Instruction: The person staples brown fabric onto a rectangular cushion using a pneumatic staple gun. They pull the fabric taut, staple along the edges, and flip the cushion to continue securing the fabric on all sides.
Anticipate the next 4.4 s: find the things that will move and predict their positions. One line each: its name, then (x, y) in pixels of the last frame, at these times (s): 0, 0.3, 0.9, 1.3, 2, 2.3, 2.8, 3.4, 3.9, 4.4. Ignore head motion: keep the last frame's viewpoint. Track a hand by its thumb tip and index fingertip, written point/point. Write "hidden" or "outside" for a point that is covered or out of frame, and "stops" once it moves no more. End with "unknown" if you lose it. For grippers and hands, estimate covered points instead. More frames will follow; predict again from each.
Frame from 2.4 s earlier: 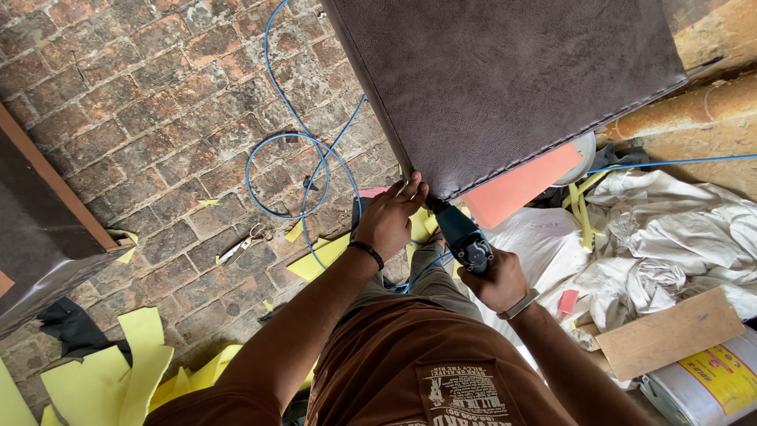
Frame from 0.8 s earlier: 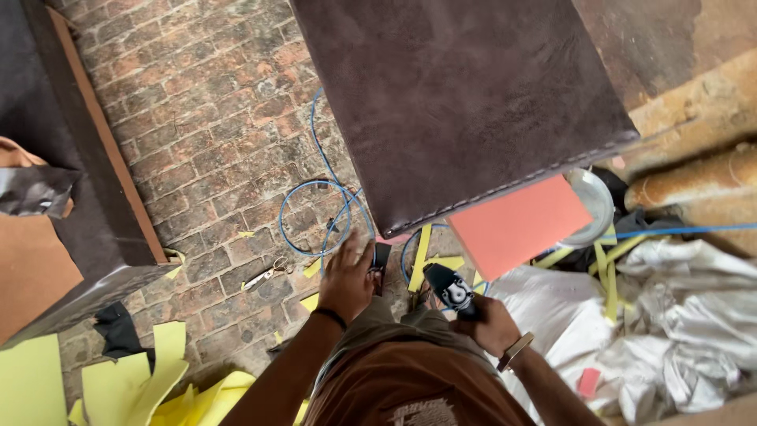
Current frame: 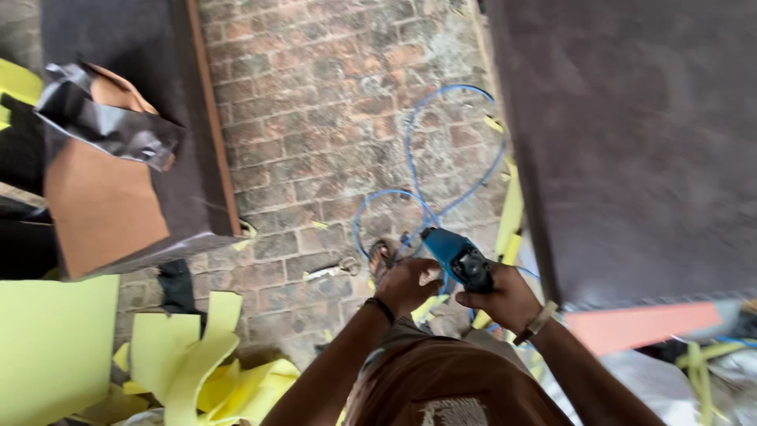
blue pneumatic staple gun: (457, 257) (433, 211) (341, 203) (321, 245) (310, 258) (315, 259) (327, 261) (242, 183) (209, 109) (226, 86)
large metal scissors: (331, 271) (331, 271) (331, 271) (331, 271) (337, 220) (340, 210) (381, 215) (417, 198) (354, 142) (328, 192)
left hand: (435, 278)/(430, 261) (386, 233)/(385, 226) (326, 196)/(336, 200) (314, 240)/(315, 244) (309, 261)/(302, 265) (315, 263)/(309, 265) (311, 255)/(317, 257) (217, 191)/(244, 185) (202, 105)/(210, 106) (218, 81)/(238, 82)
right hand: (456, 295)/(465, 285) (436, 246)/(439, 224) (355, 207)/(330, 188) (341, 245)/(319, 235) (347, 216)/(348, 216) (345, 213)/(347, 213) (372, 226)/(377, 226) (397, 216)/(408, 217) (299, 152)/(313, 155) (244, 162)/(251, 174)

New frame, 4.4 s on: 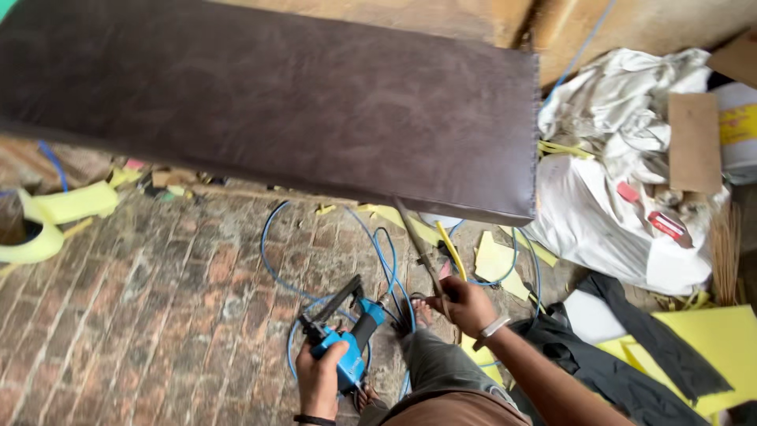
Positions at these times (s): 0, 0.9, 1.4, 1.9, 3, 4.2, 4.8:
brown rectangular upholstered cushion: (272, 101) (272, 101) (272, 101) (272, 101) (272, 101) (272, 101) (289, 85)
blue pneumatic staple gun: (343, 337) (575, 168) (542, 150) (551, 181) hidden hidden hidden
large metal scissors: (423, 254) (476, 31) outside stops
left hand: (340, 343)/(335, 328) (567, 171)/(553, 175) (532, 150)/(526, 150) (547, 155)/(551, 170) (496, 175)/(488, 181) (288, 173)/(291, 175) (227, 123)/(237, 154)
right hand: (429, 302)/(438, 298) (472, 55)/(480, 64) (515, 70)/(515, 72) (569, 201)/(557, 186) (537, 228)/(530, 238) (352, 102)/(355, 111) (310, 20)/outside

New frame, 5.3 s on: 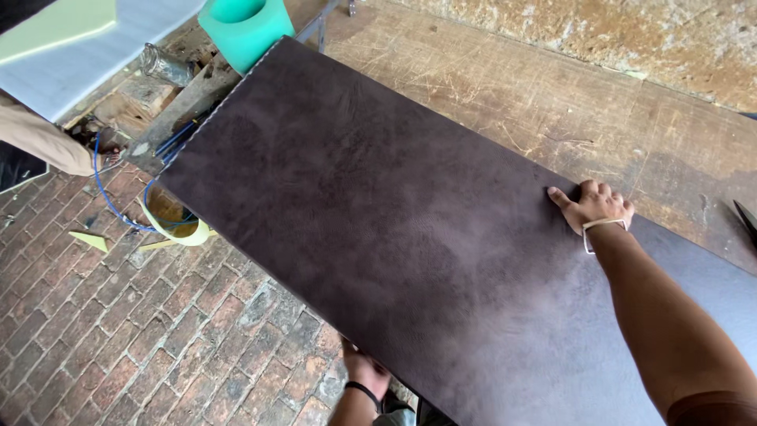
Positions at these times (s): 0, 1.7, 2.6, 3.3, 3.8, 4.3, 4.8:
brown rectangular upholstered cushion: (455, 237) (250, 346) (310, 420) (374, 392) outside outside (502, 304)
left hand: (339, 333)/(357, 328) outside unknown
right hand: (550, 190)/(585, 187) (476, 325)/(488, 337) (431, 409)/outside outside outside/(477, 416) outside/(512, 408) (564, 359)/(566, 324)

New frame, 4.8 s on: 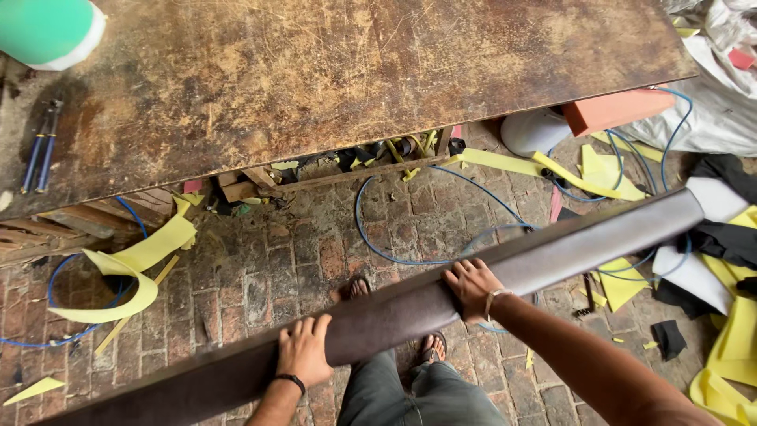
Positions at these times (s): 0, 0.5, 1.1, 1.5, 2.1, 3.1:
brown rectangular upholstered cushion: (390, 314) (320, 216) (323, 198) (339, 196) (343, 218) (347, 205)
left hand: (321, 364)/(325, 317) (270, 244)/(275, 204) (257, 228)/(273, 194) (266, 219)/(276, 182) (274, 237)/(266, 214) (280, 225)/(278, 208)
right hand: (469, 313)/(448, 273) (404, 209)/(395, 180) (394, 220)/(386, 188) (387, 203)/(382, 164) (385, 196)/(390, 173) (425, 334)/(432, 314)

